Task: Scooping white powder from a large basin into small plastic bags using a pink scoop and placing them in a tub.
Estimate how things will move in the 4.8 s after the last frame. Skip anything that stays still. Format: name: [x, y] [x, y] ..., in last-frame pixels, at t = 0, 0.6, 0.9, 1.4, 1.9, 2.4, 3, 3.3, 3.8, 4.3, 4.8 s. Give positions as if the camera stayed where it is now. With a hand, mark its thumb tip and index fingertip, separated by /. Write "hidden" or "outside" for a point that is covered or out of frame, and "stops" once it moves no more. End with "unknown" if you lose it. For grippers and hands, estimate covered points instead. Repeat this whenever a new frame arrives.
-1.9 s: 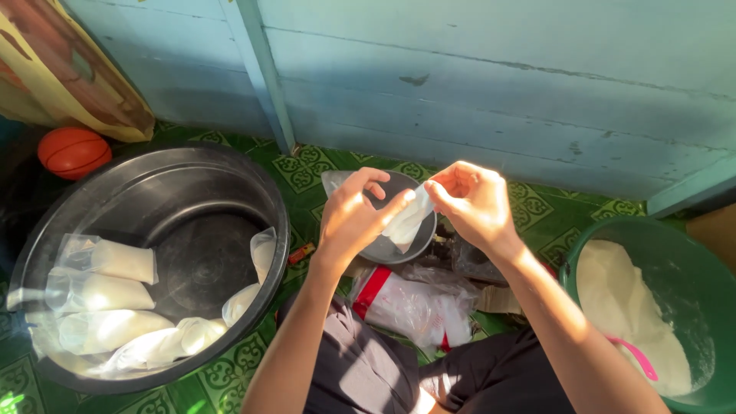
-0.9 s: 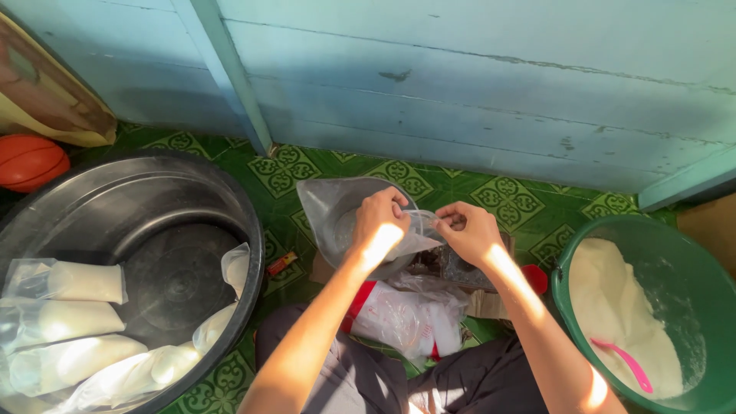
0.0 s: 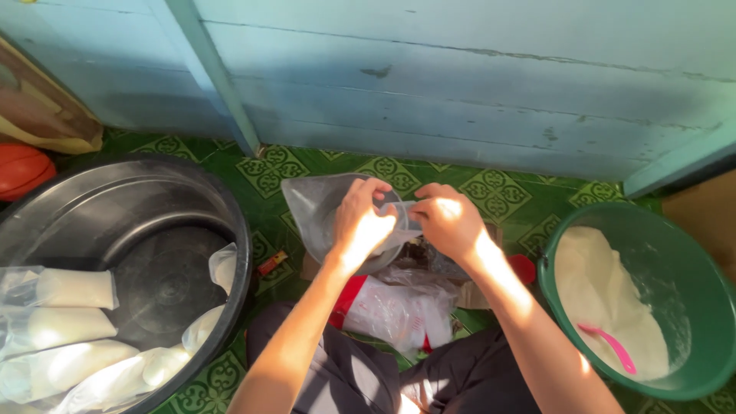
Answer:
small clear plastic bag of white powder: [399, 224] [383, 230] stops
pink plastic scoop: [608, 344] [608, 344] [608, 344] [595, 343] [630, 334] [618, 318] [610, 300] [613, 316] [612, 315] [606, 316] [624, 319]
left hand: [389, 213]/[388, 195] [432, 290]/[415, 262] [507, 394]/[499, 369] [502, 369]/[488, 361] [494, 361]/[483, 355] stops
right hand: [414, 217]/[419, 216] [446, 256]/[447, 253] [552, 305]/[552, 297] [592, 346]/[587, 358] [644, 377]/[638, 371] [621, 360]/[619, 339] [612, 339]/[610, 320] [617, 349]/[616, 340] [624, 346]/[609, 341] [620, 345]/[603, 343] [622, 350]/[624, 345]

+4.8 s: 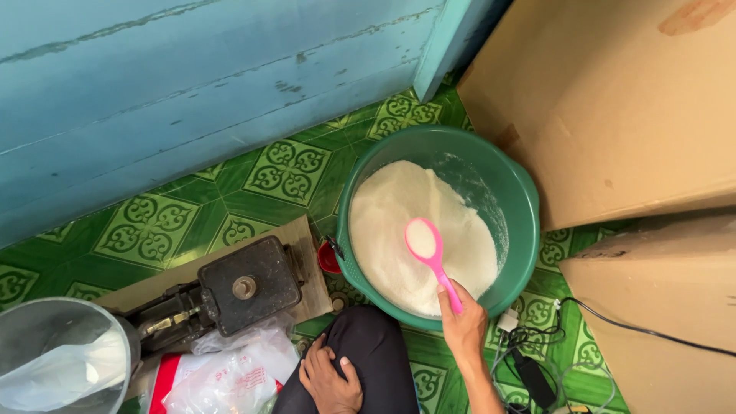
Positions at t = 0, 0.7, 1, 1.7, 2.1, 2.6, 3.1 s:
small clear plastic bag of white powder: [67, 373] [67, 373] [67, 373] [67, 373] [84, 377] [51, 395] [55, 386]
pink plastic scoop: [434, 260] [408, 309] [358, 365] [144, 408] [116, 403] outside outside
left hand: [347, 361]/[337, 358] [351, 364]/[340, 366] [356, 369]/[344, 368] outside [120, 377]/outside [100, 398]/outside [95, 398]/outside
right hand: [442, 292]/[448, 280] [443, 347]/[447, 324] [407, 404]/[402, 366] outside/[208, 381] [177, 413]/[172, 378] outside/[117, 379] outside/[85, 395]

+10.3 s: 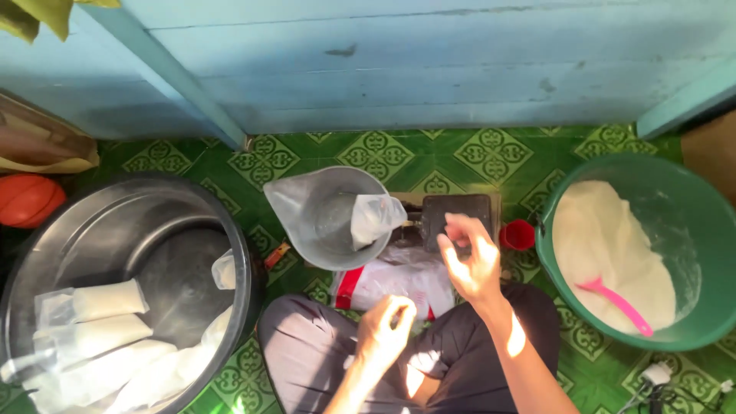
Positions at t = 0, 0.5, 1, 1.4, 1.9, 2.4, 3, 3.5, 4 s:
small clear plastic bag of white powder: [375, 219] [361, 220] [309, 239] [330, 230] [321, 233] [339, 230] [371, 222] [364, 221] [370, 217]
left hand: [410, 312]/[410, 312] [364, 290]/[361, 287] [359, 274]/[301, 246] [351, 250]/[325, 221] [336, 259]/[299, 222] [326, 224]/[326, 229] [359, 214]/[360, 216] [380, 252]/[371, 221] [370, 247]/[365, 241]
right hand: [442, 243]/[448, 219] [382, 208]/[379, 199] [334, 227]/[328, 219] [339, 214]/[330, 208] [340, 215]/[336, 209] [356, 216]/[355, 209] [389, 215]/[391, 203] [382, 224]/[375, 190] [385, 194]/[378, 190]

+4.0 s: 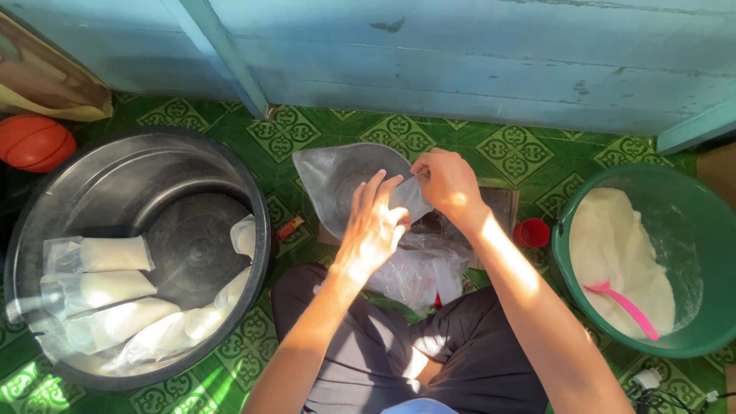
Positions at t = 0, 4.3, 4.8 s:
small clear plastic bag of white powder: [409, 199] [385, 206] [385, 206]
pink plastic scoop: [621, 304] [623, 285] [639, 291]
right hand: [423, 179]/[417, 173] [623, 314]/[612, 307] [626, 319]/[626, 310]

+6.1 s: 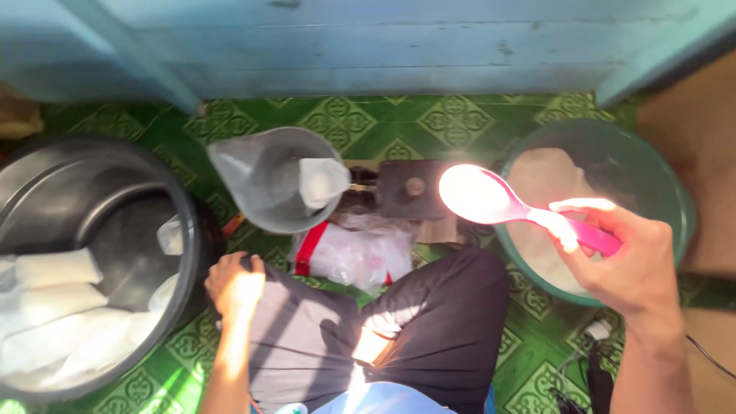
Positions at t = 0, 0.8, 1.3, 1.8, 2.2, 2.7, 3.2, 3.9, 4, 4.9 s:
pink plastic scoop: [520, 210] [357, 187] [337, 182] [329, 177] [326, 174] [318, 173] [316, 175] [323, 175] stops
right hand: [563, 243]/[564, 209] [384, 204]/[387, 181] [361, 190]/[365, 173] [351, 187]/[354, 169] [347, 183]/[350, 165] [338, 180]/[341, 164] [335, 181]/[340, 167] [336, 178]/[348, 173] stops

